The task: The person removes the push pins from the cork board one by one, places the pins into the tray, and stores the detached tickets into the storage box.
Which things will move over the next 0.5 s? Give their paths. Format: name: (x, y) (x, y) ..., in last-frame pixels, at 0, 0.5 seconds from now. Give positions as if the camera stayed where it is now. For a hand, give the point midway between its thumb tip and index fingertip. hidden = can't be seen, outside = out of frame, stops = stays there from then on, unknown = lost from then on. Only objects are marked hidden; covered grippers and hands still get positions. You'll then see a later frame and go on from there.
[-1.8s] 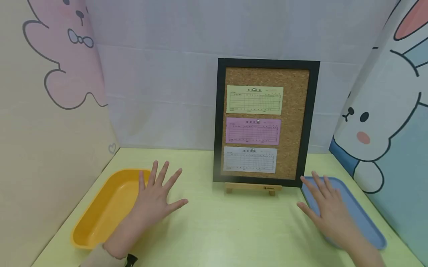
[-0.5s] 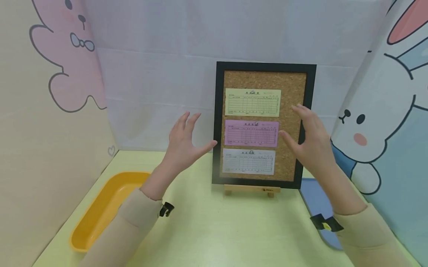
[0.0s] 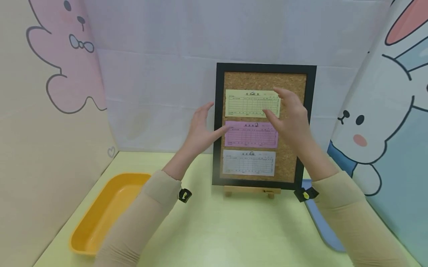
left hand: (220, 113) (227, 106)
right hand: (268, 99) (259, 90)

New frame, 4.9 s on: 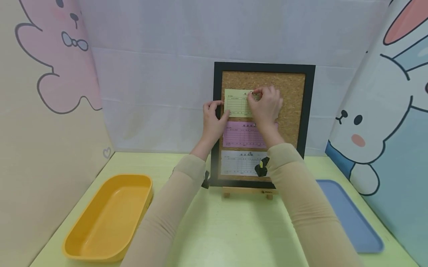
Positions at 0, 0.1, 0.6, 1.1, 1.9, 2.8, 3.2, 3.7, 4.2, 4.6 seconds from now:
yellow paper ticket: (249, 104) (248, 104) (246, 104) (246, 104) (246, 104) (246, 104) (249, 103) (244, 101) (233, 103) (223, 113)
small metal push pin: (251, 92) (251, 93) (250, 93) (249, 93) (249, 92) (250, 92) (256, 92) (264, 93) (283, 93) (303, 104)
left hand: (226, 107) (225, 108) (225, 108) (225, 109) (225, 108) (225, 108) (223, 107) (216, 104) (206, 101) (194, 103)
right hand: (251, 92) (251, 92) (252, 92) (252, 93) (252, 92) (252, 92) (258, 93) (266, 92) (284, 93) (305, 103)

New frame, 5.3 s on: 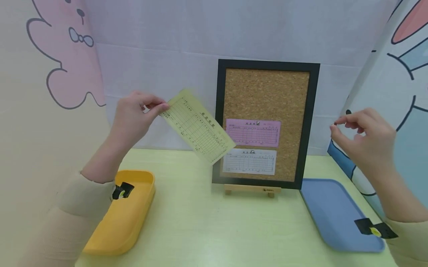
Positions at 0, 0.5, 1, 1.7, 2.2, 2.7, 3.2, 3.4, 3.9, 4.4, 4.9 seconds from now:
yellow paper ticket: (198, 127) (170, 147) (151, 166) (121, 191) (118, 206) (122, 211) stops
small metal push pin: (333, 125) (337, 143) (339, 158) (332, 177) (328, 188) (326, 199) (325, 207) (325, 209) (327, 210) stops
left hand: (167, 106) (149, 121) (132, 137) (118, 159) (120, 175) (124, 182) (126, 186) (126, 186) (126, 185) (127, 183) (127, 178)
right hand: (335, 125) (338, 144) (341, 160) (332, 180) (329, 190) (326, 199) (325, 208) (326, 209) (327, 210) (328, 209) (334, 196)

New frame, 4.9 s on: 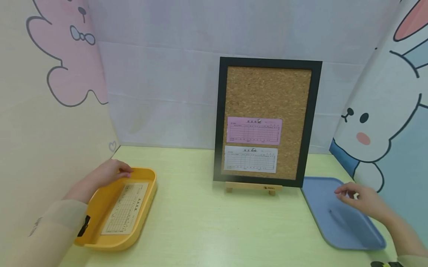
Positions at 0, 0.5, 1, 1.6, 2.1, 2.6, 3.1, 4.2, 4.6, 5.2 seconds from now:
left hand: (130, 175) (137, 159) (150, 152) (172, 139) (196, 139) (216, 140) (227, 135) (231, 124) (232, 126) (232, 130)
right hand: (336, 195) (339, 181) (333, 169) (325, 155) (308, 147) (289, 139) (271, 129) (259, 121) stops

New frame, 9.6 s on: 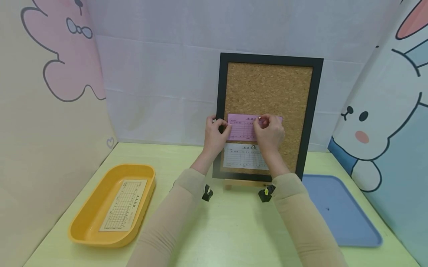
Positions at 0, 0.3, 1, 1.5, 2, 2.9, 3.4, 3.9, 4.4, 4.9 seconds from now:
pink paper ticket: (253, 128) (254, 128) (254, 127) (254, 127) (253, 128) (243, 123) (232, 122) (214, 129) (187, 134) (156, 146)
small metal push pin: (259, 118) (260, 117) (259, 118) (260, 118) (263, 118) (280, 116) (301, 121) (322, 129) (339, 140) (346, 151)
left hand: (228, 127) (228, 127) (229, 127) (228, 127) (227, 127) (221, 119) (207, 116) (188, 116) (162, 113) (136, 119)
right hand: (259, 118) (259, 118) (258, 118) (260, 119) (262, 118) (281, 116) (303, 121) (325, 129) (341, 140) (345, 153)

